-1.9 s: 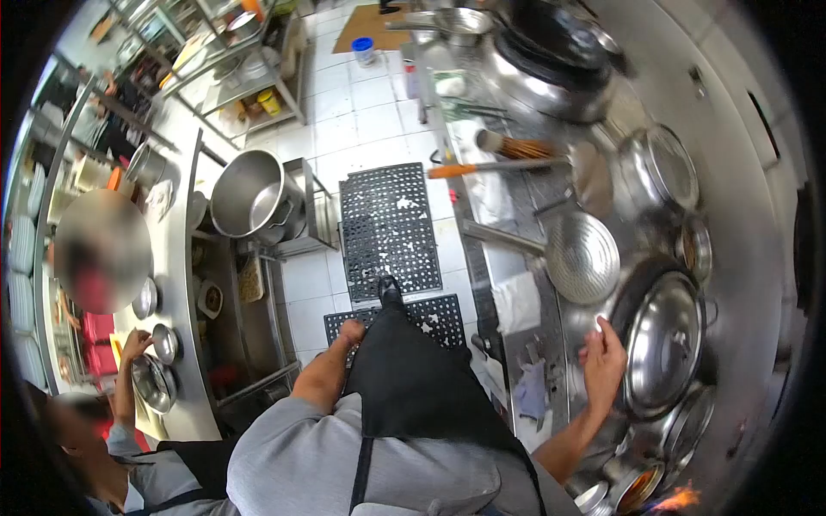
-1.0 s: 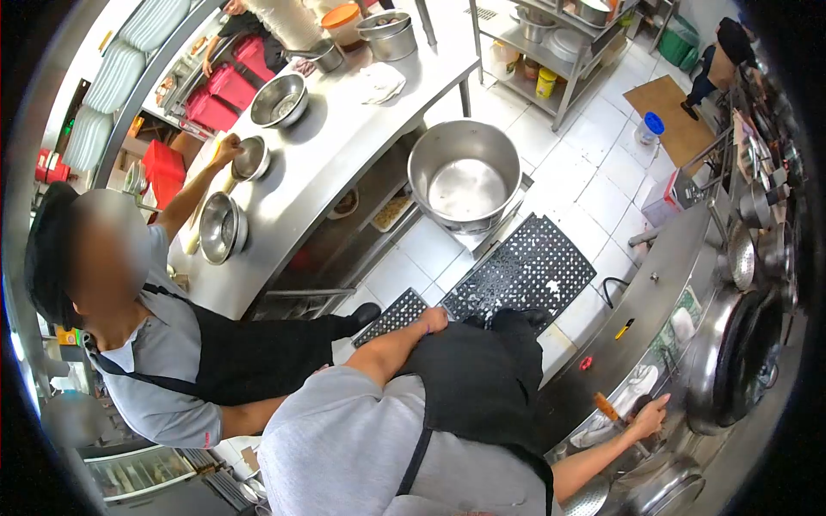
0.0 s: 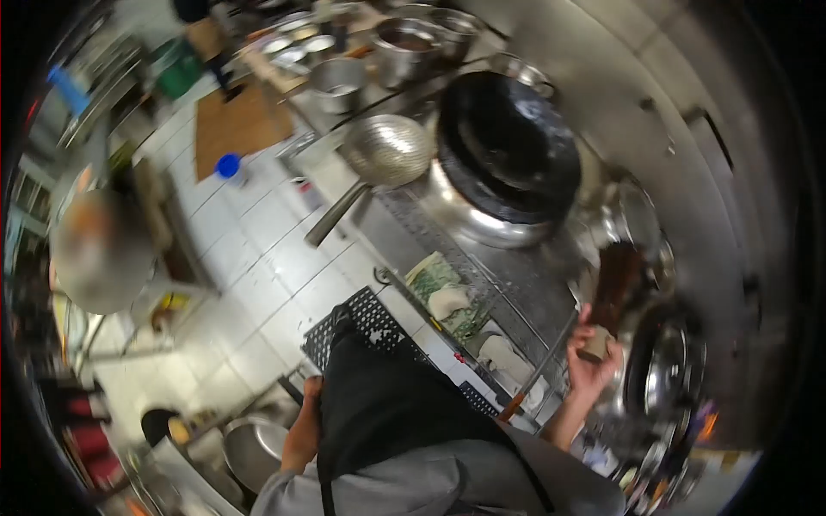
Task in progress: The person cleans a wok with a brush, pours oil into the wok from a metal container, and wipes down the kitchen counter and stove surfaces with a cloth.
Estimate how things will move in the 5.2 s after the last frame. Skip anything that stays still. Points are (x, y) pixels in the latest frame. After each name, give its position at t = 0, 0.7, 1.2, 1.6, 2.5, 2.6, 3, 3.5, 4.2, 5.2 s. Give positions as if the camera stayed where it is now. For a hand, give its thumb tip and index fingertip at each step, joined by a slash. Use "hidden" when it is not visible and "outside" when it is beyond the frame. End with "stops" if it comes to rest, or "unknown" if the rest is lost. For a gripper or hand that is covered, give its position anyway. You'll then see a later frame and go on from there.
bamboo wok brush: (610, 297) (554, 156) (491, 144) (478, 142) (579, 138) (529, 142) (582, 141) (598, 180) (538, 319) (536, 323)
left hand: (323, 375)/(322, 379) (271, 318)/(275, 321) (303, 343)/(305, 348) (266, 228)/(270, 234) (493, 195)/(479, 193) (507, 204)/(491, 201) (511, 207)/(493, 204) (510, 208)/(493, 205) (511, 213)/(510, 207) (289, 198)/(291, 177)
right hand: (614, 342)/(597, 308) (552, 173)/(570, 161) (515, 166)/(520, 157) (504, 170)/(507, 155) (567, 159)/(590, 155) (528, 165)/(540, 159) (560, 160)/(575, 157) (593, 211)/(603, 208) (526, 341)/(548, 334) (469, 286)/(483, 277)

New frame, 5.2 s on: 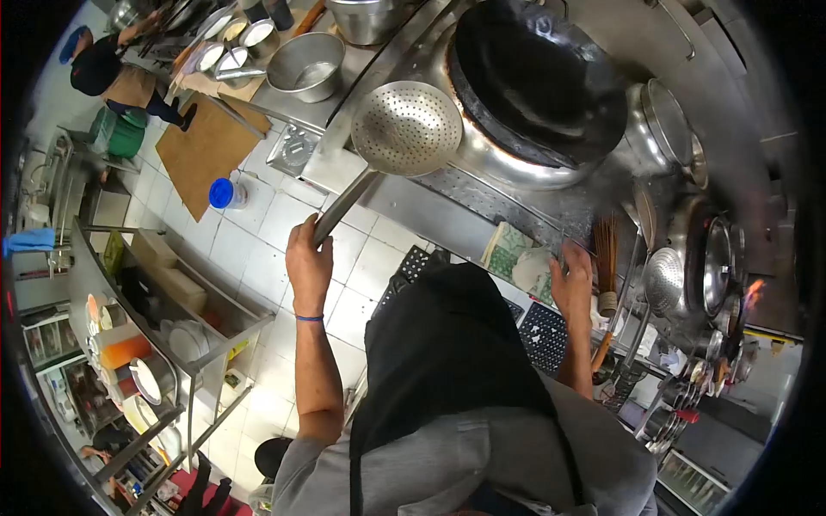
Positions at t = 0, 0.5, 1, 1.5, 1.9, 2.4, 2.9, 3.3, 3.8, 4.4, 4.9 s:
steel oil pot: (368, 15) (368, 15) (368, 15) outside outside outside outside outside outside outside outside
small crumpled white cloth: (533, 271) (531, 249) (533, 258) (535, 267) stops
left hand: (327, 239)/(316, 215) (304, 232)/(289, 208) (283, 18)/(271, 24) outside outside outside outside outside outside outside outside
right hand: (555, 262)/(565, 247) (527, 227)/(527, 217) (391, 77)/(388, 83) (347, 0)/(360, 13) (350, 4)/(358, 7) (359, 1)/(365, 6) outside/(365, 2) outside outside (436, 3)/(431, 5) (432, 7)/(427, 9)

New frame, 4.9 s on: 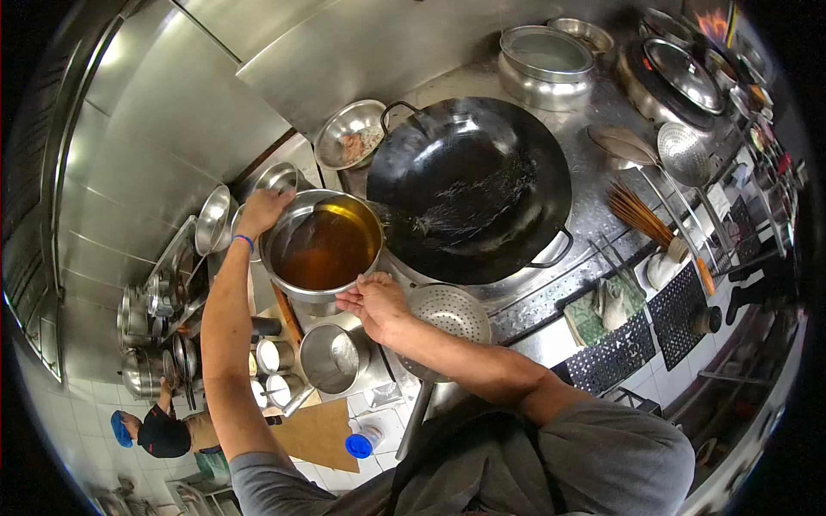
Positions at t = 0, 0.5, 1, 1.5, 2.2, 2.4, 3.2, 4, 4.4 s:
steel oil pot: (323, 244) (323, 242) (326, 235) (326, 232) (325, 226) (325, 225) (326, 221) (299, 264) (300, 264)
left hand: (292, 195)/(275, 206) (296, 189)/(276, 203) (300, 180)/(280, 193) (303, 175)/(283, 183) (303, 167)/(284, 173) (309, 160)/(287, 169) (289, 169)/(273, 182) (252, 257)/(256, 273) (252, 263)/(264, 275)
right hand: (359, 274)/(358, 280) (361, 271)/(360, 277) (365, 266)/(360, 273) (365, 263)/(364, 269) (368, 257)/(364, 264) (371, 256)/(364, 264) (374, 246)/(368, 253) (329, 271)/(327, 261) (323, 273)/(324, 259)

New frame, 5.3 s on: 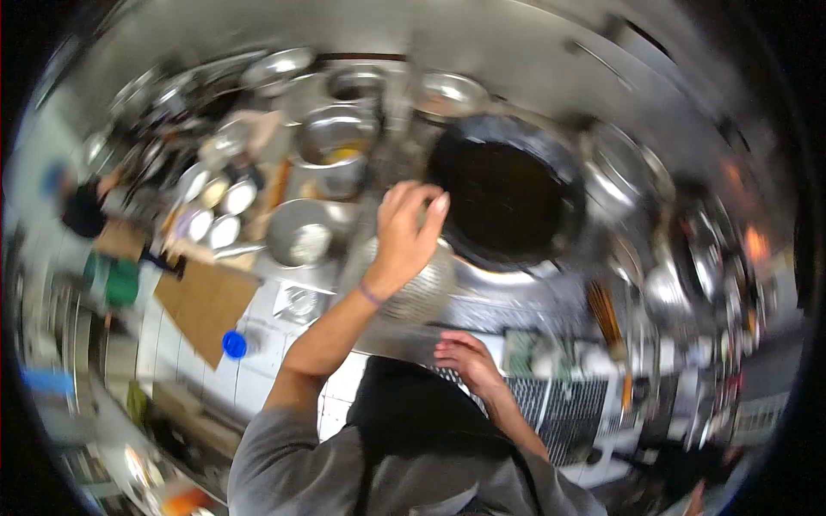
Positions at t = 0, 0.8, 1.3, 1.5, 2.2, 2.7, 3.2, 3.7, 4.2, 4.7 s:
long ladle with orange handle: (629, 355) (629, 355) (629, 355) (629, 355) (629, 355) (629, 355) (629, 355) (629, 355) (628, 328) (636, 327)
left hand: (445, 204)/(438, 198) (567, 282)/(548, 280) (540, 286)/(524, 280) (540, 285)/(525, 280) (541, 285)/(525, 281) (545, 284)/(530, 280) (551, 284)/(532, 283) (538, 293)/(543, 278) (540, 285)/(545, 273) (543, 279)/(547, 266)
right hand: (450, 347)/(443, 337) (470, 425)/(464, 419) (452, 422)/(447, 415) (455, 415)/(452, 408) (443, 395)/(440, 388) (462, 409)/(460, 405) (525, 426)/(522, 420) (579, 430)/(577, 424) (619, 387)/(633, 376) (634, 392)/(635, 389)

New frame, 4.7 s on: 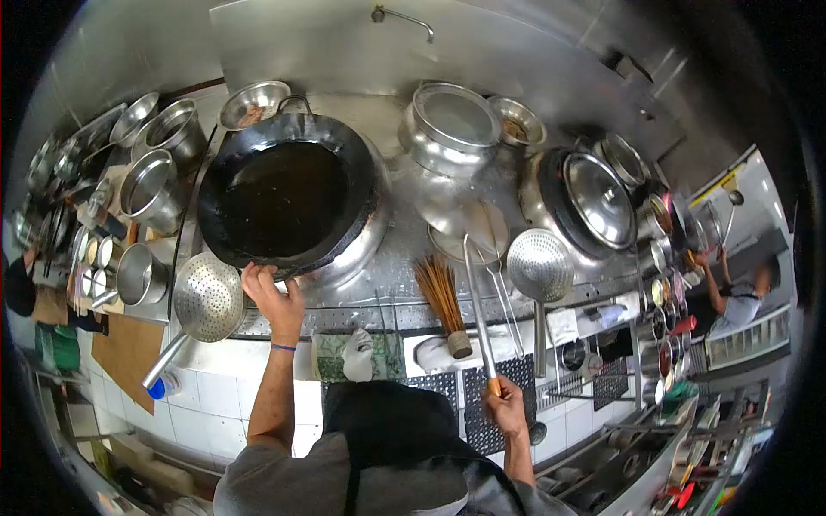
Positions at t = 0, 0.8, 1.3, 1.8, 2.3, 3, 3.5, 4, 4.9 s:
long ladle with orange handle: (478, 310) (495, 131) (444, 64) (469, 106) (467, 89) (470, 110) (485, 58) (471, 210) (449, 280)
left hand: (286, 280)/(274, 267) (296, 429)/(290, 421) (306, 459)/(302, 454) (282, 434)/(278, 428) (296, 445)/(292, 439) (286, 408)/(284, 401) (297, 426)/(295, 420) (285, 418)/(279, 411) (466, 346)/(452, 330)
right hand: (484, 392)/(484, 388) (506, 144)/(508, 146) (451, 71)/(455, 72) (472, 116)/(475, 118) (466, 123)/(461, 123) (484, 179)/(483, 158) (488, 101)/(488, 96) (486, 283)/(489, 256) (474, 327)/(471, 323)

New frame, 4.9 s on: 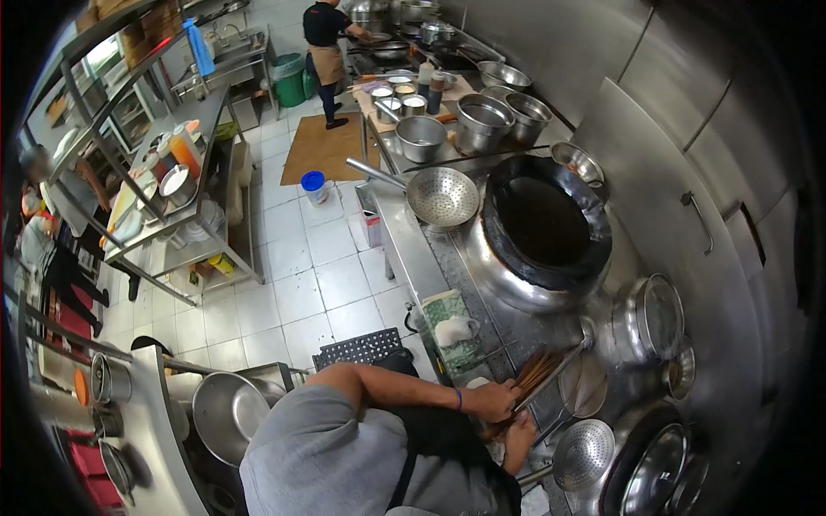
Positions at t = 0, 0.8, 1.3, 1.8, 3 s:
long ladle with orange handle: (551, 374) (547, 380) (533, 383) (533, 383) hidden
left hand: (506, 411)/(515, 393) (492, 427)/(505, 400) (372, 394)/(374, 376) (268, 390)/(270, 389) outside
right hand: (523, 412)/(522, 411) (526, 415)/(529, 415) (434, 347)/(442, 336) (397, 406)/(400, 401) (406, 390)/(406, 389)

